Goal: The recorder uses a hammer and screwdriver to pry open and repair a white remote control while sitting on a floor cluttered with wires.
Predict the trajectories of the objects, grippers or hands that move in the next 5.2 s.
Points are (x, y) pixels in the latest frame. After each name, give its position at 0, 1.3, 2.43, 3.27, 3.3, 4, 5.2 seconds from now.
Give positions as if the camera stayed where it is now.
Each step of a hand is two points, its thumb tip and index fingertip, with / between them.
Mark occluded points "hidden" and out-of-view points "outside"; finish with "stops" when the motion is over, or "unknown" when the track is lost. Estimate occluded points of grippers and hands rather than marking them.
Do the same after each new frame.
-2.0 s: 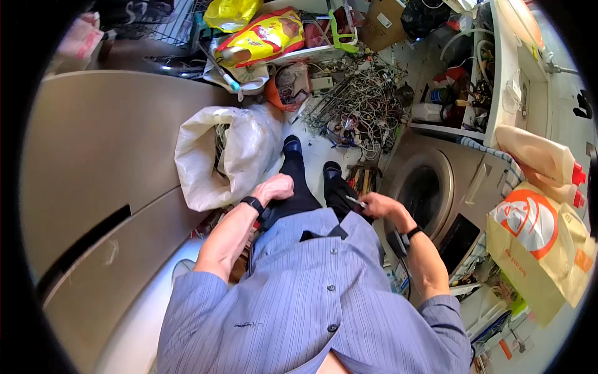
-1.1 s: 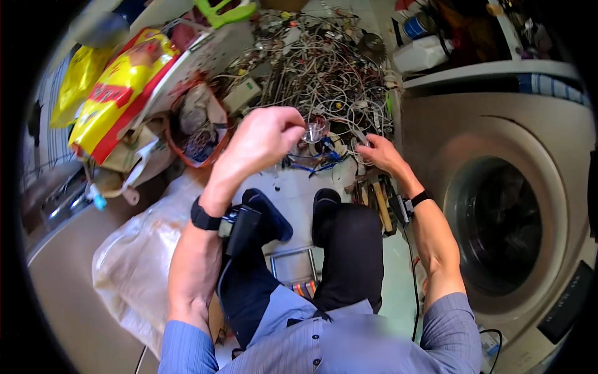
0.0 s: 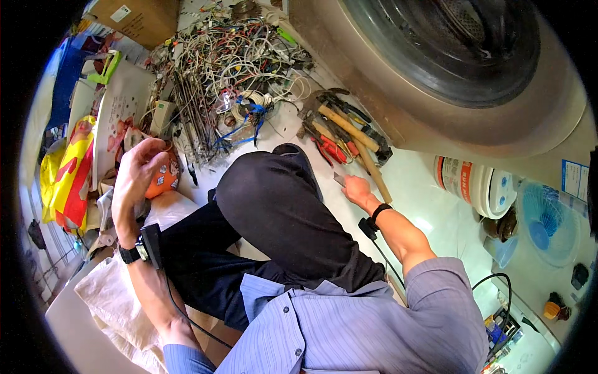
wooden-handled claw hammer: (338, 120) (338, 120) (248, 164) (240, 168) (239, 167) (232, 169) (240, 182)
left hand: (165, 153)/(165, 148) (156, 169)/(150, 160) (144, 186)/(139, 179) (142, 190)/(138, 182) (140, 190)/(136, 182) (142, 191)/(136, 185) (119, 205)/(124, 209)
right hand: (345, 185)/(348, 182) (332, 125)/(335, 118) (262, 165)/(264, 159) (259, 167)/(261, 160) (259, 167)/(261, 160) (249, 168)/(252, 162) (262, 176)/(264, 168)

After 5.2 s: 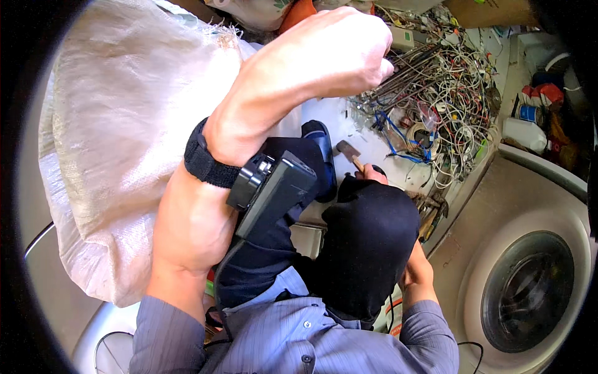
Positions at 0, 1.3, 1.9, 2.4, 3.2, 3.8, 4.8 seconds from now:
wooden-handled claw hammer: (354, 158) (420, 219) stops
left hand: (394, 62)/(370, 61) (371, 96)/(364, 86) (387, 113)/(377, 102) (375, 244)/(357, 205) (327, 72)/(315, 59) (323, 71)/(319, 72) (330, 85)/(328, 79)
right hand: (358, 171)/(366, 170) (409, 247)/(418, 244) (296, 300)/(294, 299) (307, 318)/(307, 314) (296, 279)/(297, 274) (286, 266)/(284, 265) (308, 251)/(306, 249)

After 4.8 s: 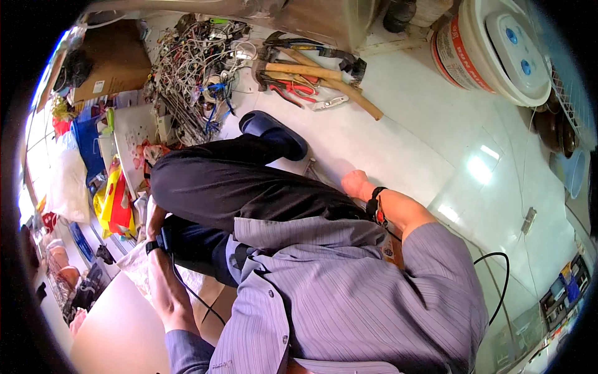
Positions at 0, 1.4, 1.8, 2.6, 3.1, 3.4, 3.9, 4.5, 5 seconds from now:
small dark green electronic component: hidden hidden hidden (155, 184) (145, 173) (139, 166) (129, 154) (129, 154) (135, 152)
left hand: (167, 191)/(168, 189) (156, 176)/(156, 174) (145, 153)/(144, 148) (145, 170)/(139, 163) (143, 173)/(137, 165) (147, 168)/(142, 161) (131, 160)/(139, 154) (127, 158)/(134, 152) (136, 155)/(137, 151)
right hand: (349, 184)/(350, 185) (315, 106)/(313, 110) (178, 35)/(178, 40) (260, 106)/(262, 100) (259, 144)/(262, 140) (232, 147)/(236, 148) (134, 144)/(133, 142) (133, 148)/(132, 147) (135, 146)/(138, 146)

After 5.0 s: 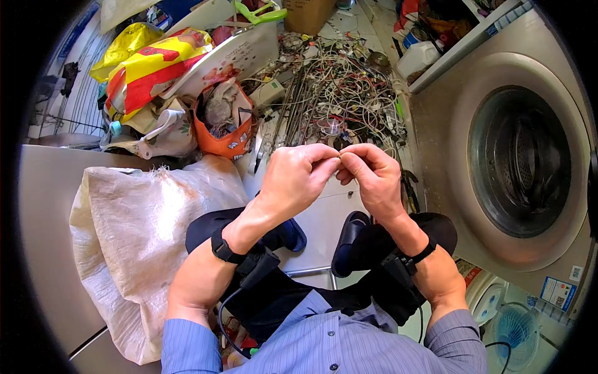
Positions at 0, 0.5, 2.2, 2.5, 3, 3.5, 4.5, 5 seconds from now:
wooden-handled claw hammer: (391, 200) (391, 200) (391, 200) (391, 200) (394, 196) (395, 199) (331, 190) (329, 189)
left hand: (336, 160)/(335, 153) (339, 156)/(343, 158) (341, 146)/(352, 149) (343, 139)/(352, 141) (320, 142)/(321, 142) (315, 185)/(315, 187) (303, 189)/(306, 191) (315, 193)/(320, 194)
right hand: (346, 153)/(341, 152) (355, 149)/(344, 152) (355, 149)/(348, 142) (391, 151)/(380, 139) (397, 210)/(404, 203) (396, 209)/(399, 202) (337, 196)/(343, 196) (334, 197)/(341, 194)

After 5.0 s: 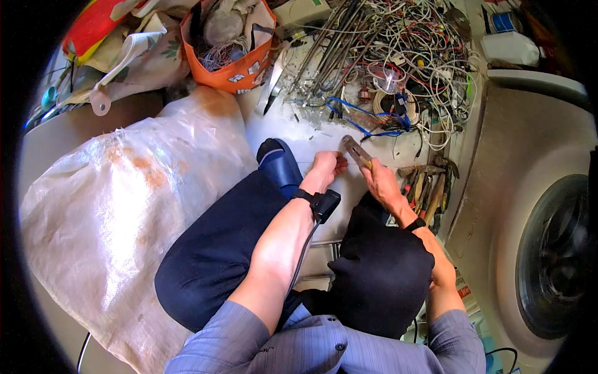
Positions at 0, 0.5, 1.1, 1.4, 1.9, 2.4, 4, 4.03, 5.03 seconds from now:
wooden-handled claw hammer: (360, 155) (375, 163) (372, 162) (370, 166) (378, 172) (374, 174) (376, 170) (377, 170) (360, 149)
left hand: (340, 151)/(346, 153) (343, 152)/(346, 156) (343, 152)/(347, 155) (338, 149)/(338, 148) (346, 140)/(343, 137) (347, 132)/(350, 131) (345, 137)/(346, 139) (346, 139)/(345, 141) (338, 145)/(332, 143)
right hand: (365, 168)/(373, 165) (373, 170)/(378, 165) (370, 173)/(376, 168) (372, 179)/(379, 177) (379, 185)/(386, 183) (376, 187)/(382, 186) (378, 182)/(383, 181) (378, 182)/(383, 181) (362, 161)/(369, 156)

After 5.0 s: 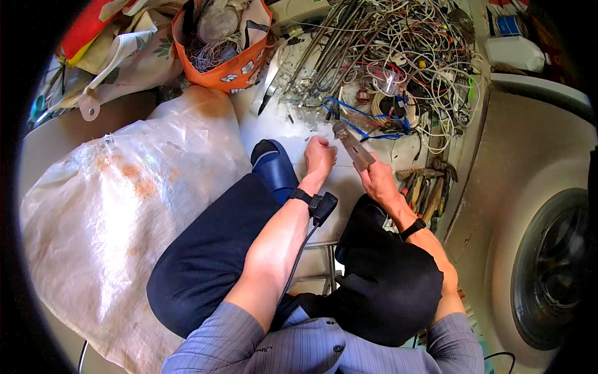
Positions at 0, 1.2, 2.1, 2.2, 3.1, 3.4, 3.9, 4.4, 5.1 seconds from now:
wooden-handled claw hammer: (356, 151) (359, 158) (349, 156) (344, 157) (367, 169) (368, 163) (364, 156) (349, 150) (358, 147)
left hand: (333, 146)/(327, 143) (336, 154)/(328, 151) (331, 149)/(326, 147) (327, 149)/(322, 145) (323, 131)/(321, 127) (335, 135)/(336, 134) (334, 143)/(327, 136) (331, 142)/(327, 138) (326, 145)/(321, 140)
right hand: (358, 164)/(365, 159) (362, 171)/(369, 168) (356, 168)/(364, 162) (353, 168)/(362, 164) (369, 183)/(376, 181) (367, 178)/(374, 175) (364, 171)/(372, 170) (355, 162)/(364, 159) (359, 164)/(370, 161)

